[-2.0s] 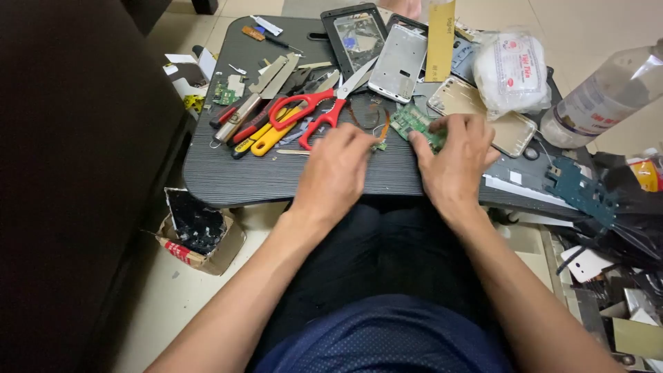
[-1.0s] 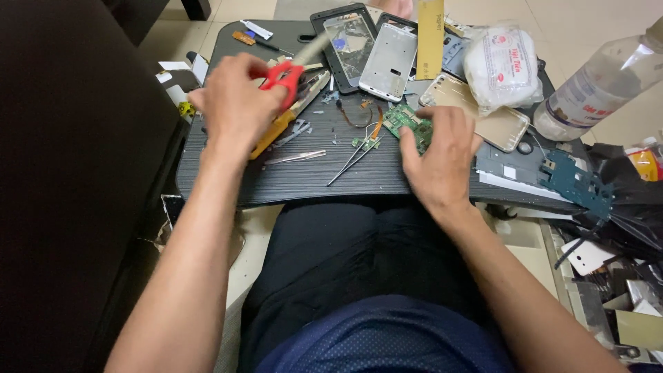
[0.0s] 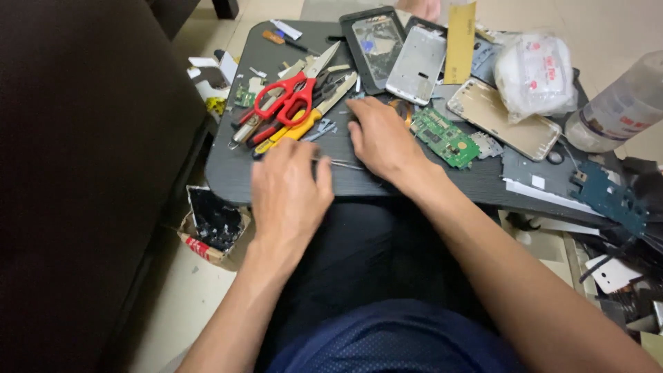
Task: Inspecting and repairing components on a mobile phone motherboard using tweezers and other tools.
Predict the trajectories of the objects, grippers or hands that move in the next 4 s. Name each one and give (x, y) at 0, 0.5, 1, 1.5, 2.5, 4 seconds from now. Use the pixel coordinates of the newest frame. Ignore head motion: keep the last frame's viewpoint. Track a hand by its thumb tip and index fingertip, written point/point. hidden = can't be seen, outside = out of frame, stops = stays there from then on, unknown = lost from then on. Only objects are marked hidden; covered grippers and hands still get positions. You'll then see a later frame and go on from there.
bunch of grey plastic strips: (321, 130) (321, 130) (329, 125) (342, 133) (344, 140) (363, 128)
left hand: (327, 165)/(317, 154) (332, 168)/(307, 147) (345, 163)/(326, 134) (330, 159)/(334, 126) (328, 144)/(335, 119) (353, 130)/(355, 124)
right hand: (353, 124)/(347, 105) (345, 125)/(344, 103) (351, 128)/(332, 113) (357, 145)/(347, 125) (359, 144)/(352, 127) (375, 139)/(372, 129)

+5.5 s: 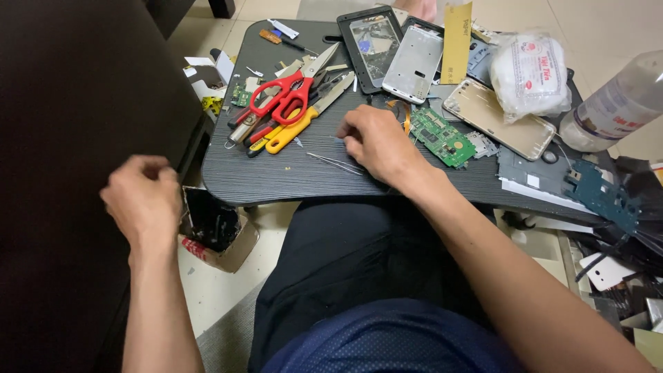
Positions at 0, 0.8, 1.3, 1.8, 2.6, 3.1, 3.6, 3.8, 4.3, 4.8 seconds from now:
handful of small grey-blue scraps: hidden hidden (358, 128) (358, 110) (318, 140) (318, 140) (323, 141) (337, 141) (314, 135) (319, 141)
left hand: (163, 176)/(164, 166) (297, 142)/(304, 138) (300, 141)/(293, 138) (333, 128)/(333, 121) (287, 114)/(318, 121) (287, 113)/(317, 121) (294, 111)/(321, 123) (306, 114)/(337, 120) (282, 108)/(314, 113) (288, 116)/(319, 121)
right hand: (351, 143)/(346, 137) (369, 130)/(362, 123) (367, 138)/(361, 126) (369, 119)/(359, 108) (380, 132)/(374, 124) (366, 149)/(356, 150) (366, 123)/(361, 119) (357, 120)/(341, 122) (381, 149)/(379, 147) (362, 137)/(359, 138)

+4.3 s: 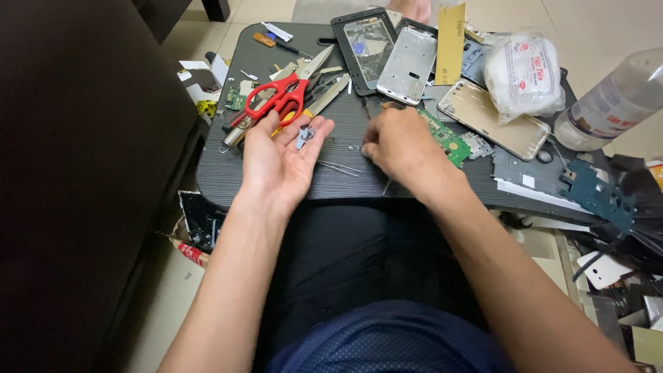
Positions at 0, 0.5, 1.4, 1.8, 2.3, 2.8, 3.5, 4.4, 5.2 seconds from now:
green phone motherboard: (445, 141) (445, 141) (445, 141) (445, 141) (445, 141) (445, 141) (438, 132) (436, 133) (423, 141)
long metal tweezers: (387, 186) (387, 186) (387, 186) (387, 186) (387, 186) (387, 186) (387, 186) (358, 133) (353, 129)
handful of small grey-blue scraps: (305, 137) (310, 143) (319, 145) (267, 134) hidden hidden hidden hidden hidden
small board with orange flex cable: hidden hidden hidden (406, 118) (406, 118) (406, 118) (406, 118) (382, 123) (373, 121)
left hand: (270, 111)/(304, 115) (277, 119)/(309, 123) (291, 117)/(316, 122) (246, 100)/(266, 110) (155, 164)/(173, 193) (143, 150)/(146, 149) (333, 165)/(336, 162) (353, 145)/(335, 140) (351, 139)/(338, 136)
right hand: (371, 149)/(369, 147) (352, 137)/(349, 139) (329, 124)/(320, 116) (350, 136)/(339, 132) (359, 153)/(350, 148) (396, 142)/(384, 136) (418, 140)/(448, 126) (413, 144)/(443, 125) (403, 154)/(428, 123)

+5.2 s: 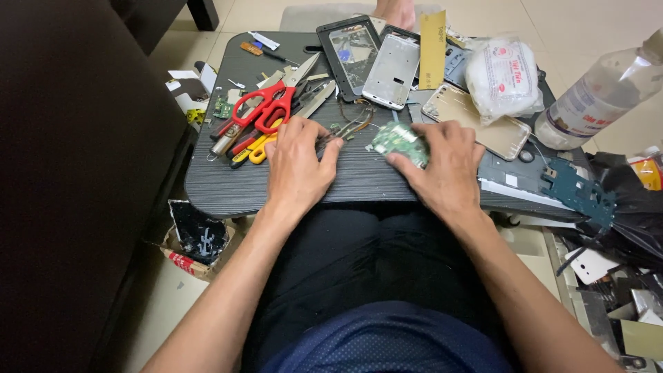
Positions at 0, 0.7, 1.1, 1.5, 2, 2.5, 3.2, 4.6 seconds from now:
green phone motherboard: (402, 144) (418, 137) (418, 137) (418, 137) (418, 137) (418, 137) (425, 141) (404, 151)
long metal tweezers: (337, 135) (332, 135) (331, 134) (330, 134) (330, 134) (337, 135) (343, 133) (342, 103)
left hand: (338, 144)/(326, 141) (333, 140)/(323, 141) (333, 140)/(322, 141) (332, 139)/(322, 140) (333, 144)/(320, 143) (342, 148)/(326, 142) (331, 145)/(322, 142) (327, 124)/(332, 107)
right hand: (390, 158)/(413, 127) (365, 174)/(367, 148) (378, 158)/(372, 138) (391, 154)/(392, 150) (391, 141)/(388, 135) (210, 180)/(192, 148) (415, 139)/(445, 119) (391, 161)/(403, 131)

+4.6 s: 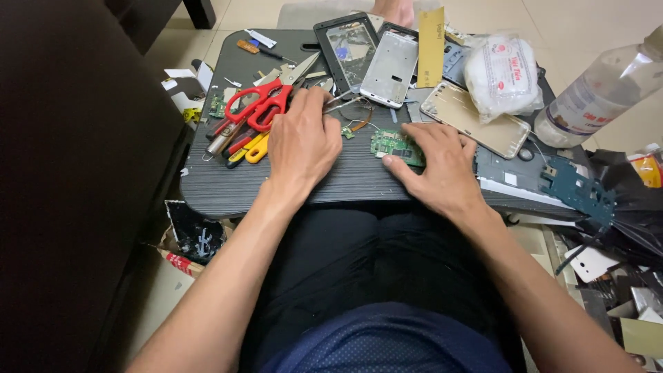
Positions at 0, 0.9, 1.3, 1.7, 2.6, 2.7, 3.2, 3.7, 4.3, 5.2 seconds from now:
green phone motherboard: (402, 149) (391, 160) (390, 161) (383, 179) (404, 168) stops
long metal tweezers: (338, 100) (343, 132) stops
gold phone back cover: (476, 120) (476, 120) (476, 120) (476, 120) (491, 124) (498, 126) (451, 106) (448, 104) (470, 124) (470, 124)
left hand: (324, 122)/(329, 105) (346, 137)/(332, 138) (354, 144)/(339, 144) (349, 134)/(336, 136) stops
right hand: (389, 159)/(401, 129) (374, 165)/(382, 142) (372, 169)/(380, 144) (363, 189)/(372, 161) (430, 109)/(429, 107) (441, 101)/(439, 99) (465, 128)/(466, 123) (466, 127)/(469, 126) (394, 100)/(395, 94) (397, 107)/(408, 92)

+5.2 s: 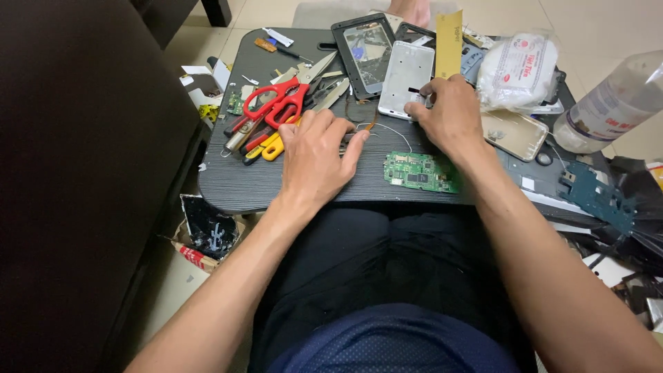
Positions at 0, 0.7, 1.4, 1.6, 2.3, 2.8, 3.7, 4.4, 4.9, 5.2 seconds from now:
green phone motherboard: (421, 172) (421, 172) (410, 170) (408, 164) (409, 169) stops
left hand: (365, 134)/(351, 133) (369, 147)/(359, 147) stops
right hand: (413, 109)/(425, 94) (403, 135)/(406, 125) (386, 175)/(410, 151) (385, 176)/(409, 149) (385, 177)/(406, 151) (384, 178)/(403, 155) stops

